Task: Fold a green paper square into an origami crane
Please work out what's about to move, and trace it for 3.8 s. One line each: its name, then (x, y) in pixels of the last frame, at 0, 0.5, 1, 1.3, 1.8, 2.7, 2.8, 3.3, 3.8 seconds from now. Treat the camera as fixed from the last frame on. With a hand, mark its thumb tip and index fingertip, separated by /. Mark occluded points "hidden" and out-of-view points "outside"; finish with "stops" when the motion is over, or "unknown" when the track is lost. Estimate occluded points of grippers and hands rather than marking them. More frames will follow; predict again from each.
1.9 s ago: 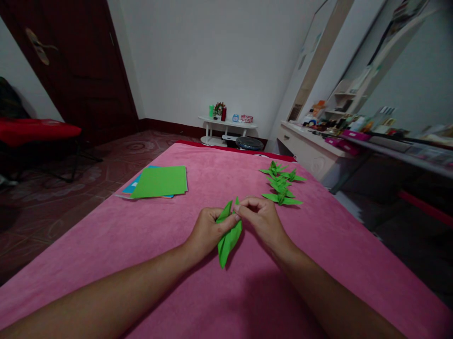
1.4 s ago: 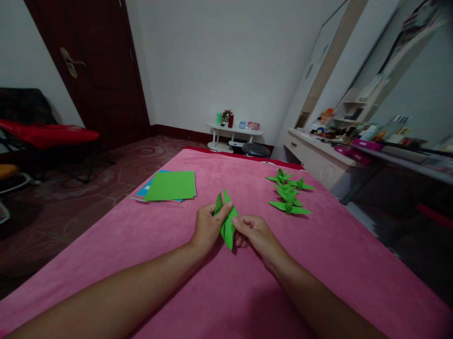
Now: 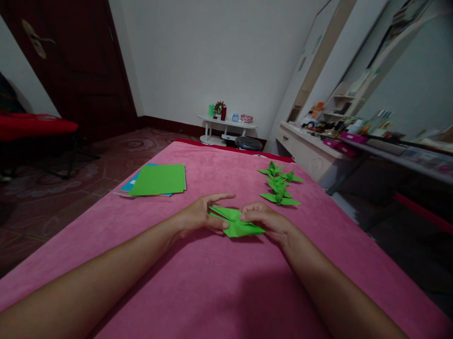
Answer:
partly folded green origami crane: (237, 222) (229, 194) (237, 208) (232, 214) (230, 220) (231, 225) (232, 225) (229, 230) (227, 230)
left hand: (230, 227)/(235, 197) (234, 206)/(229, 195) (226, 193)/(226, 196) (229, 201)/(232, 194) (228, 202)/(235, 206) (230, 206)/(235, 214) (231, 206)/(236, 214) (235, 211)/(234, 216) (237, 215)/(236, 219)
right hand: (240, 218)/(249, 223) (242, 196)/(237, 201) (243, 201)/(246, 210) (238, 206)/(241, 211) (236, 209)/(240, 207) (237, 207)/(234, 213) (237, 207)/(235, 214) (235, 208)/(238, 220) (236, 209)/(237, 213)

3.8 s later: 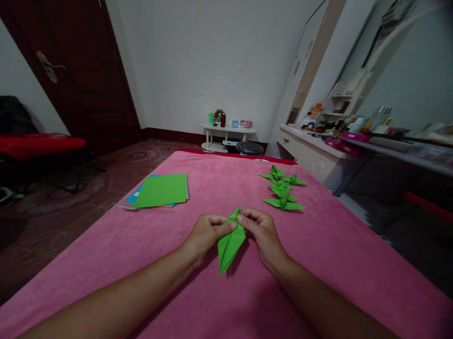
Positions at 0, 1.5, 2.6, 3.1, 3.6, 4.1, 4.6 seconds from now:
partly folded green origami crane: (231, 240) (232, 245) (233, 247) (233, 250) (232, 248) (231, 245) (230, 251)
left hand: (240, 225)/(239, 228) (238, 221)/(240, 231) (242, 226)/(240, 235) (239, 221)/(238, 241) (238, 221)/(237, 240) (236, 219)/(237, 235) (237, 221)/(240, 234)

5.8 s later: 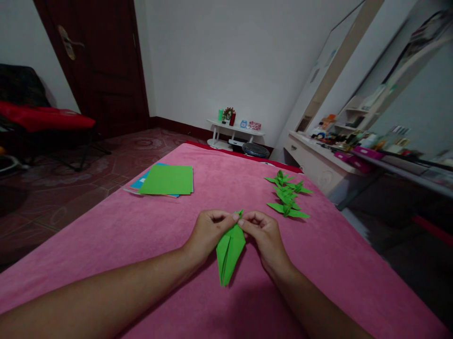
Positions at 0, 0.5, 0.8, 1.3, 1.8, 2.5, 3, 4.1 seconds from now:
partly folded green origami crane: (231, 247) (232, 248) (231, 247) (231, 247) (217, 240) (225, 246) (229, 250) (232, 245)
left hand: (240, 217)/(242, 225) (243, 221)/(243, 229) (243, 221)/(243, 229) (243, 221)/(242, 226) (240, 227)/(236, 238) (247, 227)/(243, 234) (244, 225)/(241, 229) (241, 218)/(242, 228)

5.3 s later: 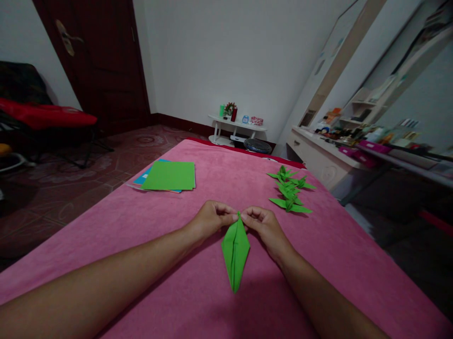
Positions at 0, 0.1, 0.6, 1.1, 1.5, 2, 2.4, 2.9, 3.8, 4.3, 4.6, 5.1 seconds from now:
partly folded green origami crane: (236, 249) (235, 248) (234, 249) (234, 252) (234, 252) (235, 253) (236, 252) (236, 250) (232, 254) stops
left hand: (242, 217)/(240, 220) (241, 217)/(241, 220) (242, 218)/(241, 220) (242, 216)/(238, 219) (237, 217)/(237, 221) (234, 216)/(233, 219) (236, 215)/(234, 220) (237, 215)/(236, 221) (240, 217)/(237, 208) (241, 218)/(240, 207) (242, 218)/(241, 215) (243, 216)/(237, 206)

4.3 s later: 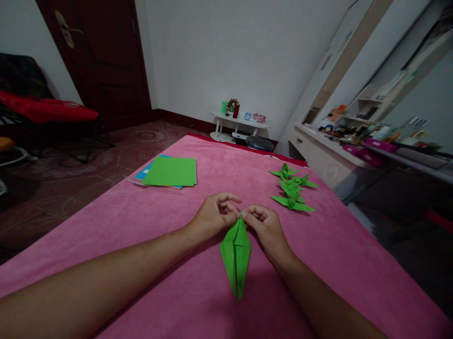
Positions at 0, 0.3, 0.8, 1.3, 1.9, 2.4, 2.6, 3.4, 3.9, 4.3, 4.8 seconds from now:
partly folded green origami crane: (236, 251) (236, 254) (233, 254) (247, 216) (240, 223) (237, 221) (247, 197) (241, 208) (239, 211) stops
left hand: (244, 215)/(242, 204) (244, 215)/(243, 212) (245, 213)/(240, 203) (242, 199)/(252, 216) (247, 211)/(243, 192) (245, 210)/(244, 201) (235, 180)/(242, 183) (245, 206)/(248, 203) (245, 207)/(245, 210) stops
right hand: (242, 213)/(242, 219) (243, 214)/(244, 219) (242, 214)/(243, 221) (273, 197)/(271, 200) (263, 200)/(263, 196) (245, 212)/(245, 217) (257, 199)/(254, 201) (251, 205)/(249, 209) (250, 205)/(249, 204) (246, 207)/(247, 210) (246, 209)/(243, 209)

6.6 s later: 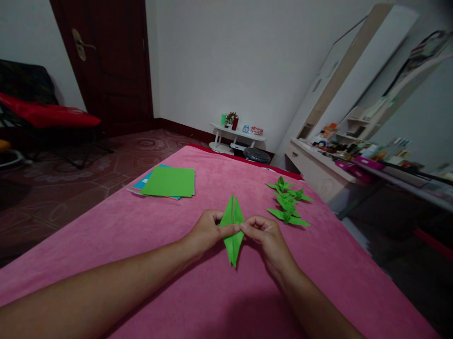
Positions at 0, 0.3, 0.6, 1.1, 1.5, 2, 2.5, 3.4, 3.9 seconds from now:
left hand: (244, 228)/(241, 230) (245, 234)/(243, 231) (243, 231)/(243, 227) (239, 220)/(238, 227) (239, 217)/(239, 228) (244, 228)/(241, 233) (245, 233)/(241, 238) (248, 236)/(240, 239) (243, 223)/(239, 229)

